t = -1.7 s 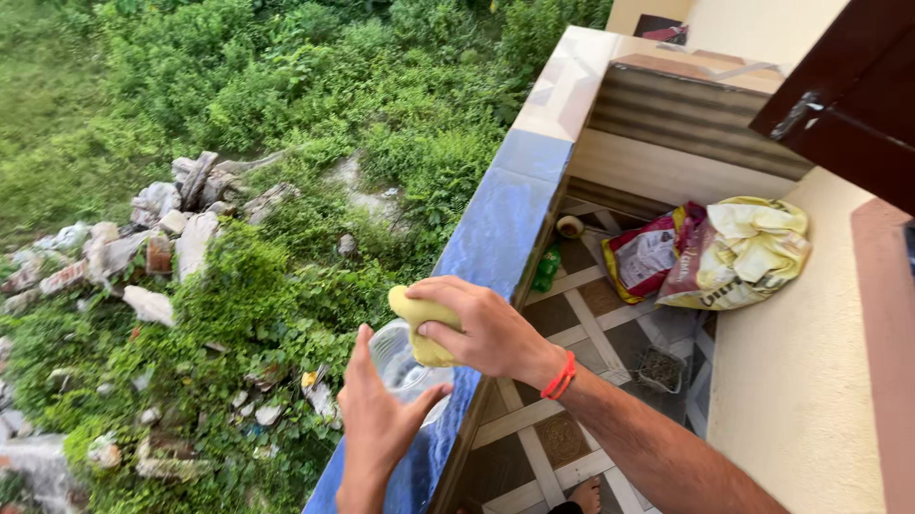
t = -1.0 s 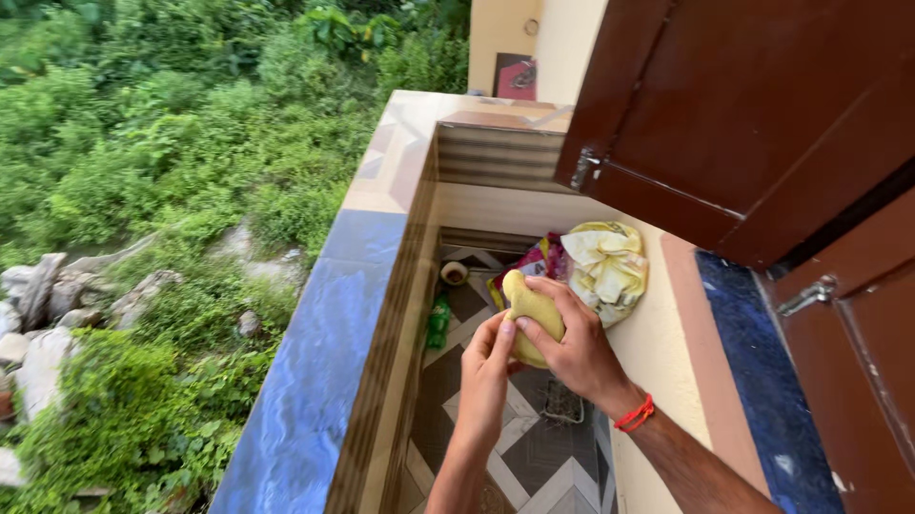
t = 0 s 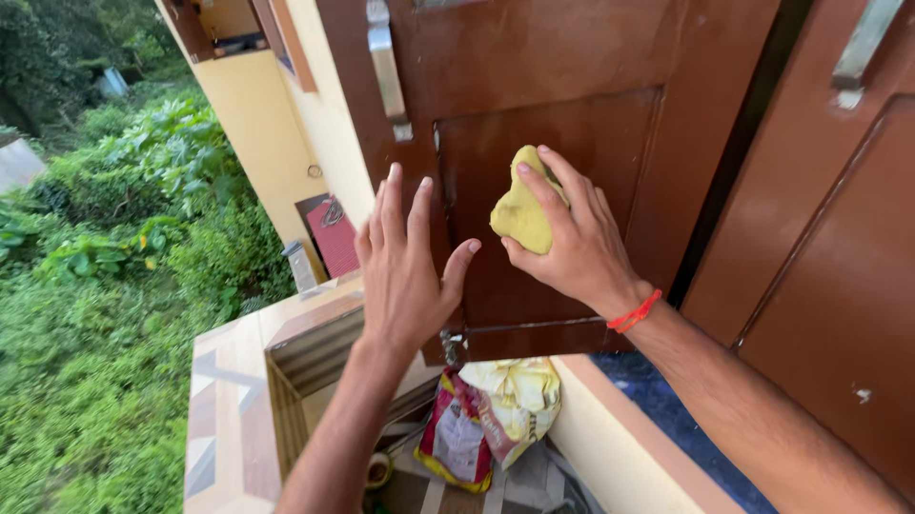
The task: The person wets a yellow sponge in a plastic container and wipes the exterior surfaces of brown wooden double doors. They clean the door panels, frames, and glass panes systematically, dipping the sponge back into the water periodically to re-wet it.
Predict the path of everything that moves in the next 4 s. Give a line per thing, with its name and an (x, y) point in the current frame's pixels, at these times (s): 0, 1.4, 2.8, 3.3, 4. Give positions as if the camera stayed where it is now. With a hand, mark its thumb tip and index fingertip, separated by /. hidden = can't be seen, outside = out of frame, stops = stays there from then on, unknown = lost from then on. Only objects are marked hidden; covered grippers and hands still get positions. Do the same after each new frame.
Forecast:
yellow sponge: (525, 207) (480, 129) (405, 142) (402, 137) (316, 23)
left hand: (472, 243)/(420, 180) (413, 141)/(306, 91) (394, 162)/(355, 130) (385, 153)/(363, 124) (337, 30)/(301, 4)
right hand: (512, 239)/(523, 164) (475, 159)/(461, 115) (404, 167)/(400, 108) (390, 163)/(424, 110) outside

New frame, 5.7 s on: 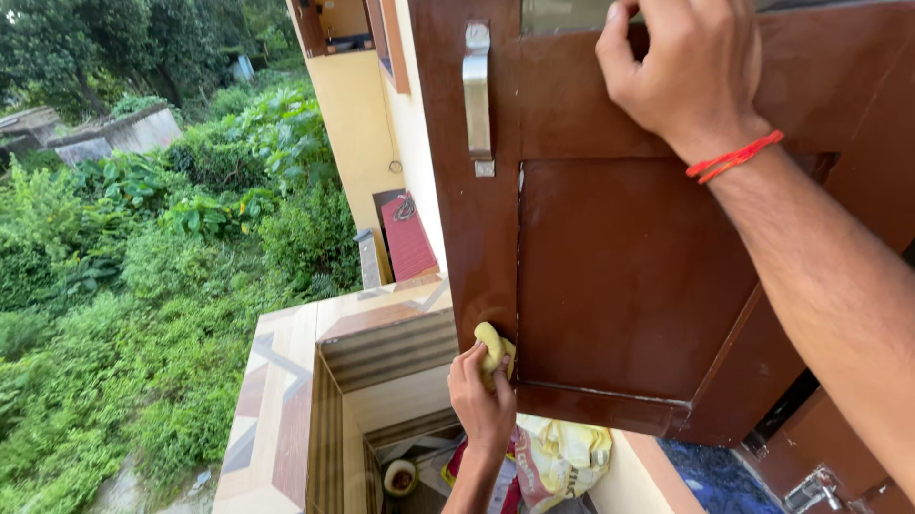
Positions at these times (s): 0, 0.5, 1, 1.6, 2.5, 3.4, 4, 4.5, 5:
yellow sponge: (493, 351) (453, 353) (465, 405) (460, 270) outside outside outside outside outside
left hand: (496, 356)/(481, 340) (458, 359)/(444, 350) (475, 406)/(455, 398) (474, 280)/(450, 256) outside outside outside outside outside

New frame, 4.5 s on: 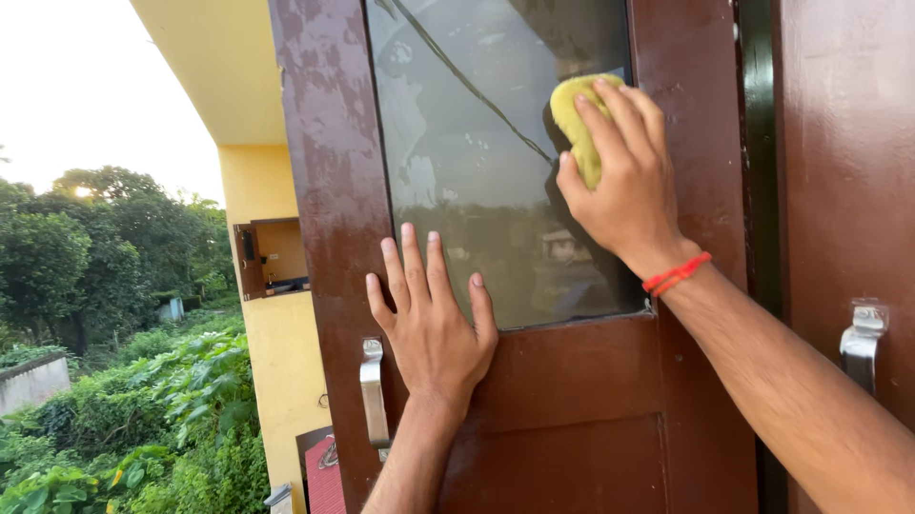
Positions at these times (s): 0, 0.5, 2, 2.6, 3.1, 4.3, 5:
yellow sponge: (585, 121) (569, 207) (548, 131) (501, 178) (612, 266) outside outside
left hand: (470, 278)/(428, 235) (472, 283)/(430, 240) (473, 288)/(435, 247) (473, 287)/(440, 248) (486, 284)/(445, 248) (840, 193)/(796, 129) (842, 184)/(805, 121)
right hand: (567, 161)/(575, 107) (577, 233)/(567, 191) (549, 158)/(543, 120) (511, 213)/(489, 176) (631, 288)/(608, 255) outside outside

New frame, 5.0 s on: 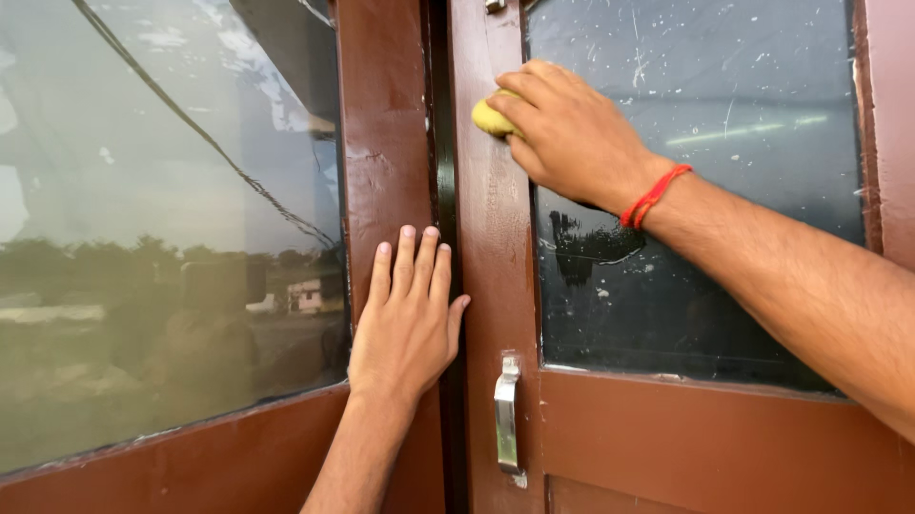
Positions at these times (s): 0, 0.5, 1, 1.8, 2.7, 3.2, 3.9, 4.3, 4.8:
yellow sponge: (496, 114) (484, 297) (481, 158) (546, 73) (557, 38) (579, 7) outside (564, 28) outside
left hand: (465, 303)/(441, 248) (460, 307)/(438, 257) (460, 305)/(441, 259) (452, 298)/(437, 252) (550, 223)/(506, 174) (553, 225)/(513, 178) (549, 222)/(511, 176) (551, 220)/(515, 175) (550, 220)/(517, 172)
right hand: (517, 145)/(497, 106) (508, 316)/(476, 280) (498, 172)/(482, 148) (553, 97)/(548, 67) (561, 67)/(564, 20) (582, 35)/outside outside (551, 87)/(541, 36) outside

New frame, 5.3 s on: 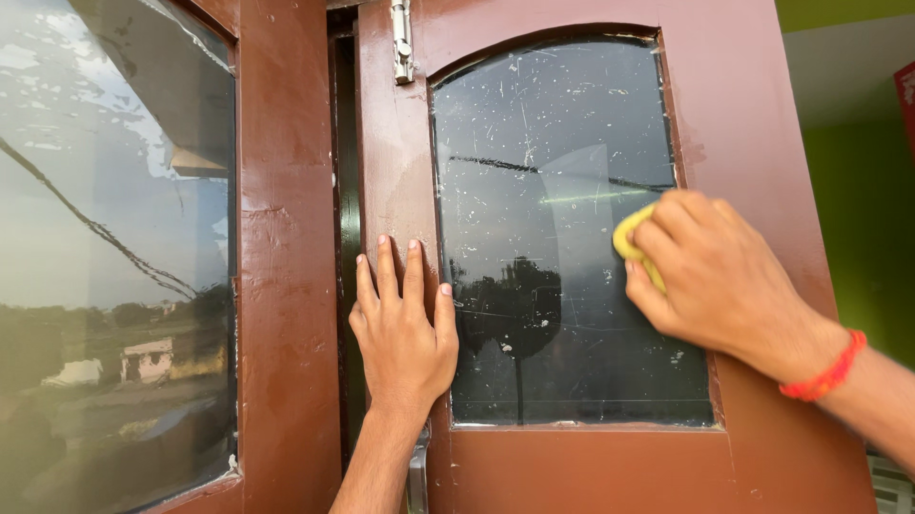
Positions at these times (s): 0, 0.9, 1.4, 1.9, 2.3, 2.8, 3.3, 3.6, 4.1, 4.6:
yellow sponge: (639, 240) (610, 161) (531, 303) (570, 136) (480, 269) (463, 377) (504, 465) outside outside (421, 497)
left hand: (441, 290)/(409, 245) (446, 292)/(413, 245) (442, 298)/(411, 251) (443, 293)/(413, 248) (425, 293)/(398, 253) (425, 417)/(392, 365) outside/(378, 464) outside/(356, 485) outside/(355, 483) outside/(352, 481)
right hand: (636, 262)/(648, 248) (614, 178)/(613, 174) (552, 361)/(517, 313) (578, 167)/(572, 123) (495, 317)/(472, 272) (456, 468)/(444, 395) outside/(496, 488) outside outside outside

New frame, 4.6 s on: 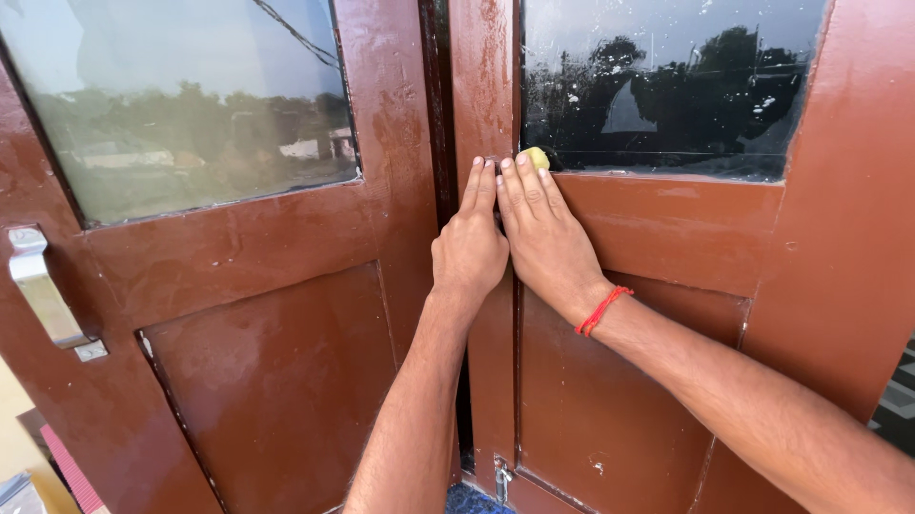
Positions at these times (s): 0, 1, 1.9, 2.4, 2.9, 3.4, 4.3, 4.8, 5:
yellow sponge: (532, 163) (602, 163) (534, 304) (544, 279) (539, 309) (525, 345) (556, 334) (572, 424) (567, 470)
left hand: (485, 223)/(484, 159) (505, 410)/(485, 374) (488, 282)/(459, 242) (498, 251)/(487, 227) (506, 325)/(489, 290) (500, 356)/(484, 321) (526, 249)/(501, 237) (544, 256)/(520, 244) (545, 262)/(521, 251)
right hand: (517, 225)/(505, 174) (579, 223)/(579, 168) (532, 361)/(518, 317) (541, 330)/(533, 286) (532, 362)/(521, 321) (524, 388)/(516, 360) (554, 382)/(551, 339) (589, 459)/(565, 423) (571, 501)/(557, 470)

